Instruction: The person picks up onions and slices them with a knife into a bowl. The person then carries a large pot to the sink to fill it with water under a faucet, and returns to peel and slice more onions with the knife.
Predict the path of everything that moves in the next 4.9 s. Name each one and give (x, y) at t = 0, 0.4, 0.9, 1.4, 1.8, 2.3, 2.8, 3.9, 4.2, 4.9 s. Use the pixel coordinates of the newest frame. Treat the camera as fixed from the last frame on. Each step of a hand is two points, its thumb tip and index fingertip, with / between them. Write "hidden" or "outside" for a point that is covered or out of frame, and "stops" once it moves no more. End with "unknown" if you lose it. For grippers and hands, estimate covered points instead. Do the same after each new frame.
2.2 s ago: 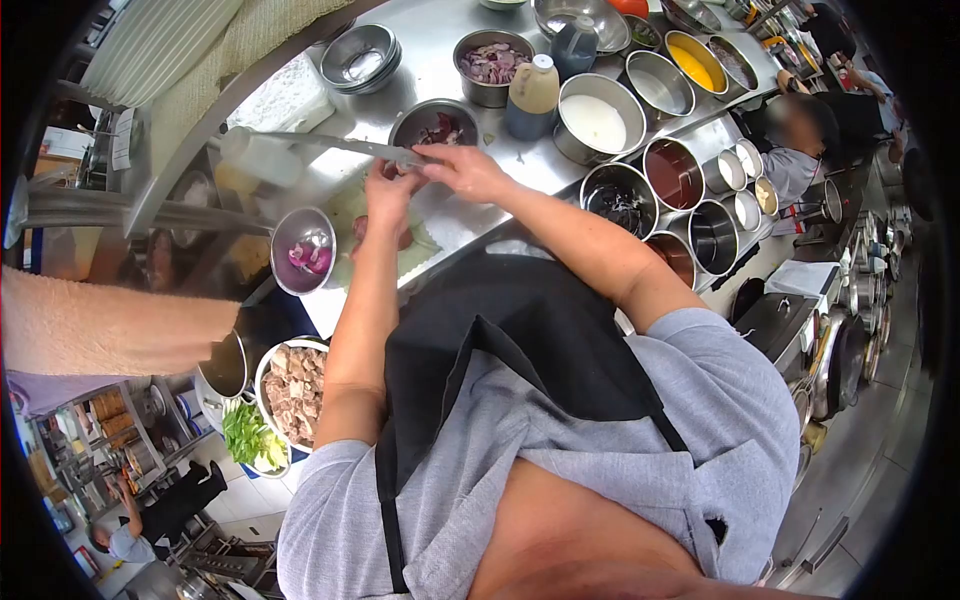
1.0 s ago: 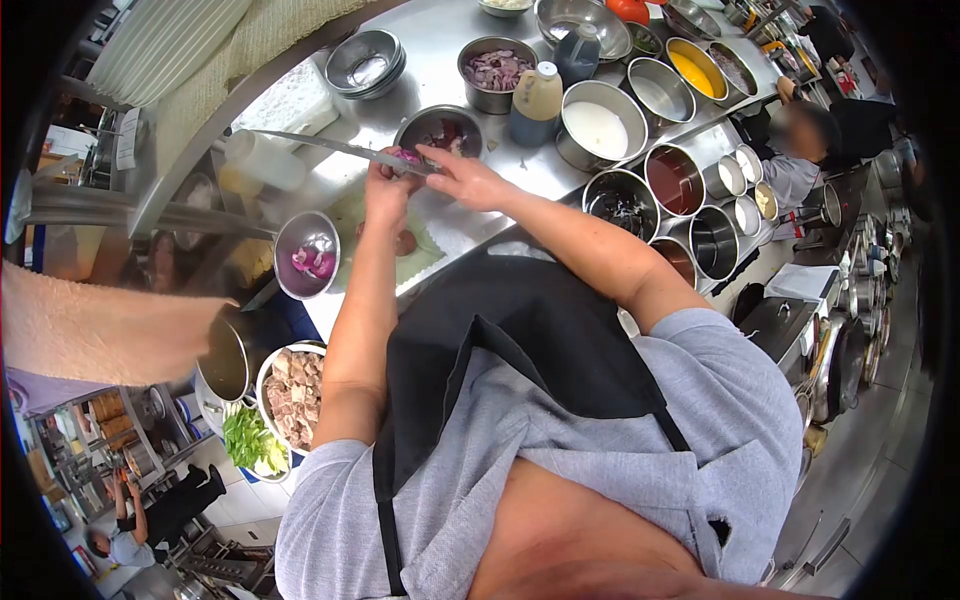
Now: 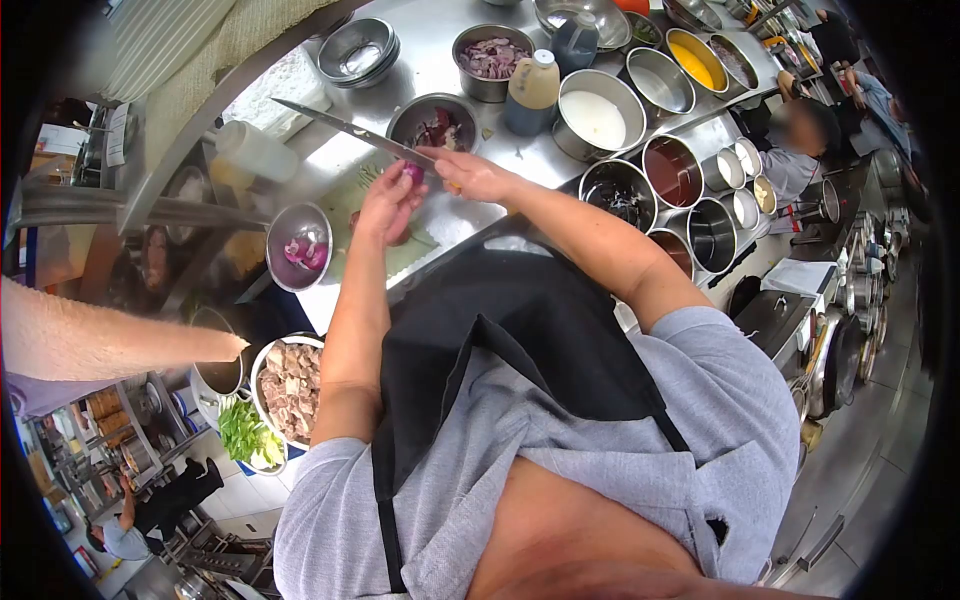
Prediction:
long knife with yellow handle: (382, 142) (370, 166) (377, 145) (409, 114) (383, 137) (381, 142) (417, 107) (375, 159) (403, 131) (378, 156)
small red onion: (411, 174) (401, 158) (400, 158) (411, 153) (408, 163) (405, 166) (422, 159) (397, 171) (412, 174) (400, 173)
left hand: (410, 175)/(415, 160) (415, 170)/(403, 145) (414, 162)/(400, 148) (414, 160)/(413, 144) (417, 159)/(419, 142) (417, 158)/(421, 149) (425, 173)/(421, 140) (423, 175)/(404, 155) (424, 184)/(411, 158) (418, 167)/(413, 156)
right hand: (434, 163)/(421, 153) (429, 185)/(417, 147) (430, 175)/(419, 142) (451, 146)/(445, 118) (442, 166)/(434, 132) (435, 171)/(430, 136) (453, 141)/(449, 120) (435, 188)/(425, 158) (445, 162)/(436, 144) (436, 180)/(429, 139)

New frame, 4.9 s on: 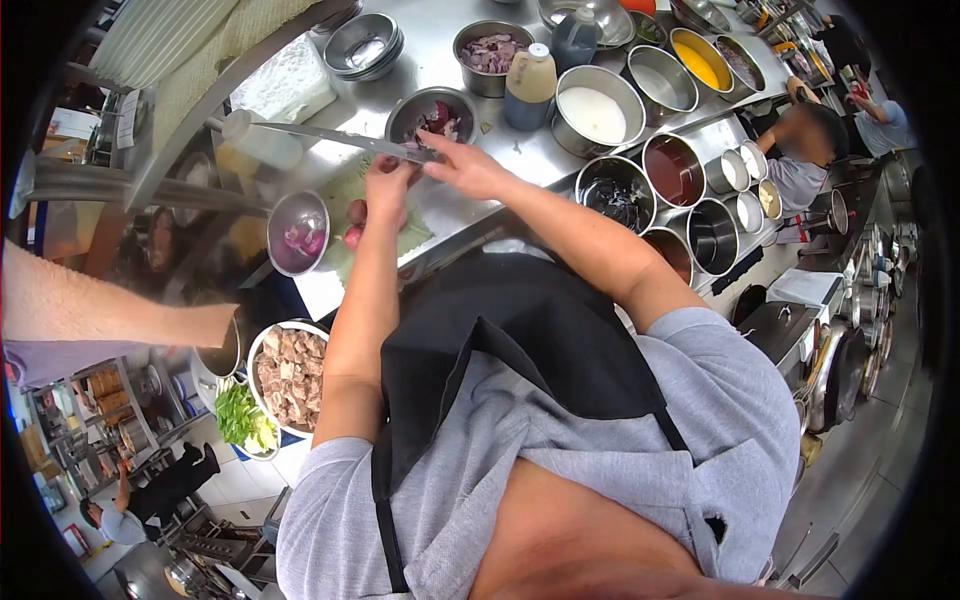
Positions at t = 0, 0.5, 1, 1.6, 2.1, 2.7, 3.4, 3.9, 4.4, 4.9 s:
long knife with yellow handle: (372, 144) (415, 127) (394, 124) (381, 133) (399, 98) (378, 127) (414, 117) (382, 109) (403, 96) (373, 126)
small red onion: (394, 162) (414, 148) (413, 151) (401, 150) (413, 146) (398, 141) (406, 137) (399, 137) (414, 141) (397, 134)
left hand: (412, 156)/(408, 146) (418, 154)/(413, 140) (419, 150)/(418, 134) (419, 144)/(413, 132) (416, 150)/(416, 126) (421, 145)/(405, 123) (420, 142)/(402, 121) (420, 139)/(398, 121) (423, 146)/(416, 124) (417, 143)/(403, 121)
right hand: (428, 168)/(422, 129) (438, 146)/(428, 136) (441, 149)/(437, 124) (434, 160)/(424, 128) (444, 131)/(436, 113) (436, 156)/(426, 122) (439, 136)/(426, 114) (431, 144)/(419, 123) (445, 126)/(445, 101) (431, 153)/(424, 116)

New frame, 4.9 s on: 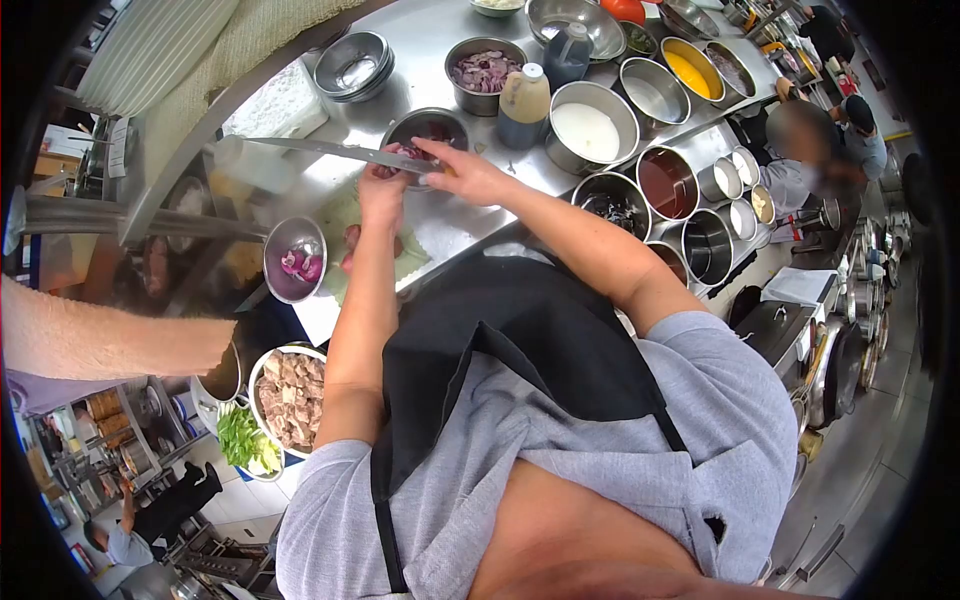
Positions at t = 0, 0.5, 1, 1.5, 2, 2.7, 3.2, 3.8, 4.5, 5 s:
long knife with yellow handle: (367, 154) (394, 116) (406, 125) (402, 126) (403, 124) (370, 146) (372, 148) (374, 149) (404, 137) (406, 108)
small red onion: (391, 159) (411, 171) (336, 190) (308, 246) stops
small red onion: (346, 262) (346, 262) (346, 262) (346, 262) (341, 264) (389, 167) (399, 166) (410, 182) (412, 186) (394, 184)
left hand: (413, 169)/(398, 146) (416, 183)/(405, 149) (346, 199)/(327, 179) (341, 238)/(331, 219) (359, 273)/(352, 253) (393, 158)/(389, 142) (405, 162)/(404, 149) (415, 178)/(421, 171) (396, 180)/(406, 164) (412, 192)/(397, 164)
right hand: (428, 180)/(419, 142) (441, 150)/(429, 131) (450, 160)/(447, 143) (445, 158)/(440, 146) (453, 168)/(449, 163) (433, 178)/(431, 143) unknown

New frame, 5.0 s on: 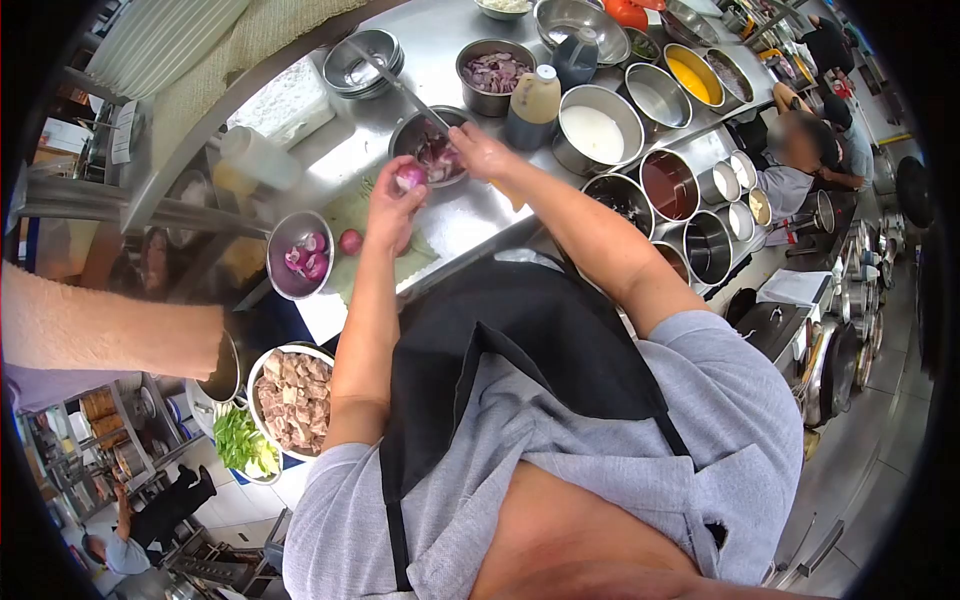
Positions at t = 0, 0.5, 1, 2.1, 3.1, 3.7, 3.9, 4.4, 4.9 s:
long knife with yellow handle: (420, 105) (396, 135) (404, 140) (417, 123) (406, 142) (391, 135) (393, 150) (411, 129) (394, 133)
small red onion: (410, 178) (395, 167) (416, 166) (406, 166) (403, 167) (418, 154) (426, 154) (432, 161) (413, 160)
left hand: (426, 187)/(411, 159) (401, 166)/(390, 151) (424, 164)/(414, 153) (400, 172)/(402, 153) (401, 158)/(412, 161) (430, 167)/(419, 144) (438, 166)/(413, 149) (431, 174)/(409, 155) (424, 171)/(402, 155)
right hand: (449, 131)/(451, 143) (439, 159)/(439, 135) (434, 166)/(436, 145) (447, 144)/(454, 143) (432, 160)/(424, 149) (450, 162)/(439, 127) (458, 172)/(448, 134) (456, 154)/(439, 156) (432, 153)/(417, 155)

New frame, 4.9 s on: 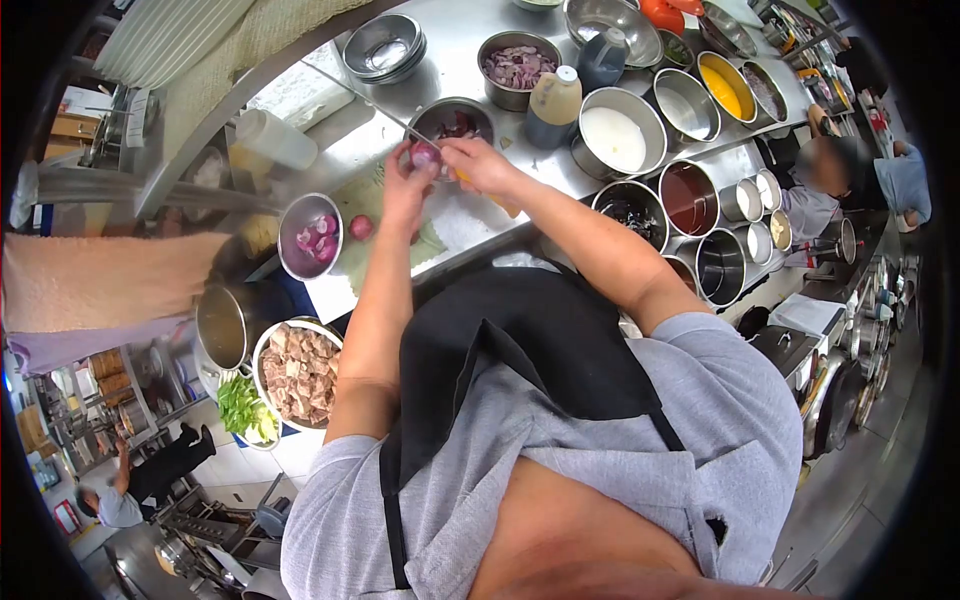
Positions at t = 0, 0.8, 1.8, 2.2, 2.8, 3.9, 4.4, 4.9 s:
long knife with yellow handle: (405, 127) (413, 141) (379, 151) (372, 154) (390, 136) (432, 134) (390, 133) (414, 130)
small red onion: (423, 156) (422, 161) (402, 163) (398, 164) (411, 161) (422, 153) (413, 158) (420, 147)
left hand: (434, 167)/(414, 148) (430, 168)/(417, 147) (423, 166)/(405, 152) (420, 170)/(401, 151) (422, 165)/(411, 148) (426, 155)/(426, 144) (419, 149)/(431, 152) (411, 143)/(425, 144)
right hand: (442, 151)/(428, 151) (453, 160)/(441, 136) (439, 180)/(429, 151) (432, 183)/(423, 144) (442, 169)/(430, 155) (456, 155)/(445, 135) (443, 162)/(436, 143) (448, 152)/(437, 135)

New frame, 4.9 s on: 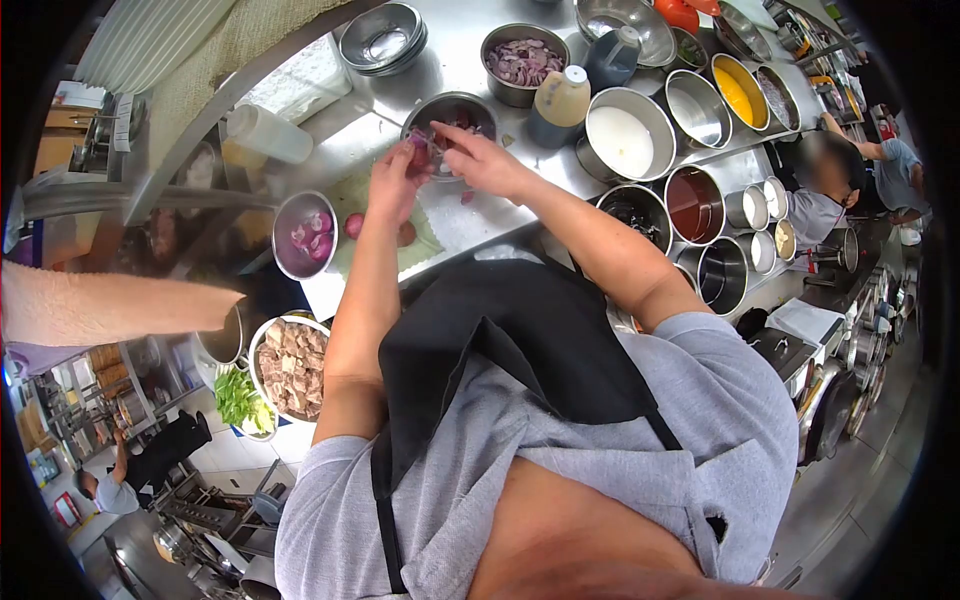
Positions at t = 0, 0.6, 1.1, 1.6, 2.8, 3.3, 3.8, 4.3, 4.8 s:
long knife with yellow handle: (411, 130) (382, 123) (414, 100) (415, 124) (414, 116) (423, 117) (416, 131) (404, 127) (400, 129)
left hand: (407, 144)/(423, 144) (412, 143)/(419, 136) (423, 178)/(424, 131) (405, 159)/(418, 156) (427, 163)/(416, 133) (421, 157)/(411, 129) (432, 157)/(423, 135) stops
right hand: (446, 155)/(435, 135) (440, 160)/(431, 130) (455, 137)/(447, 120) (451, 153)/(448, 135) (452, 148)/(441, 134) (459, 144)/(445, 123) (458, 152)/(444, 133) (455, 159)/(456, 142) (460, 156)/(447, 132)

